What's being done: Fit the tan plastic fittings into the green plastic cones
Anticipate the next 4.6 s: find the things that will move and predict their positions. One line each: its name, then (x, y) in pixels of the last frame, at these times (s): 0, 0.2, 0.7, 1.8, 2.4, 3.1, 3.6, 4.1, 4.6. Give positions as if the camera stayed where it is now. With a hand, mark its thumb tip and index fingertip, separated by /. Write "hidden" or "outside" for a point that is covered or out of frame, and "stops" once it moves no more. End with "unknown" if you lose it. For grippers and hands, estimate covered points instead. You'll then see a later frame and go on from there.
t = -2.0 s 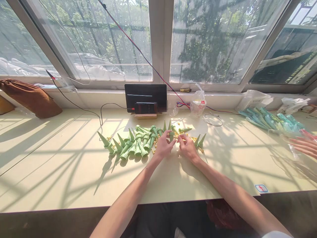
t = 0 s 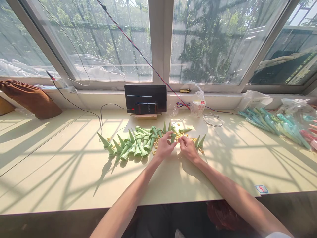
green plastic cone: (173, 138) (173, 138) (173, 138) (174, 137) (173, 140) (174, 142) (174, 141) (170, 139) (154, 127)
left hand: (178, 142)/(175, 134) (178, 142)/(175, 134) (178, 142)/(175, 134) (176, 140)/(176, 135) (176, 141)/(177, 140) (175, 143)/(178, 144) (177, 143)/(177, 144) (174, 140)/(170, 145) (159, 128)/(158, 132)

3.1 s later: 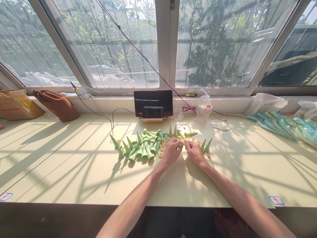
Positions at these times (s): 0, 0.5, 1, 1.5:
green plastic cone: (180, 145) (180, 144) (176, 142) (161, 130)
left hand: (181, 146)/(184, 147) (183, 146)/(184, 147) (180, 142)/(176, 148) (166, 130)/(164, 135)

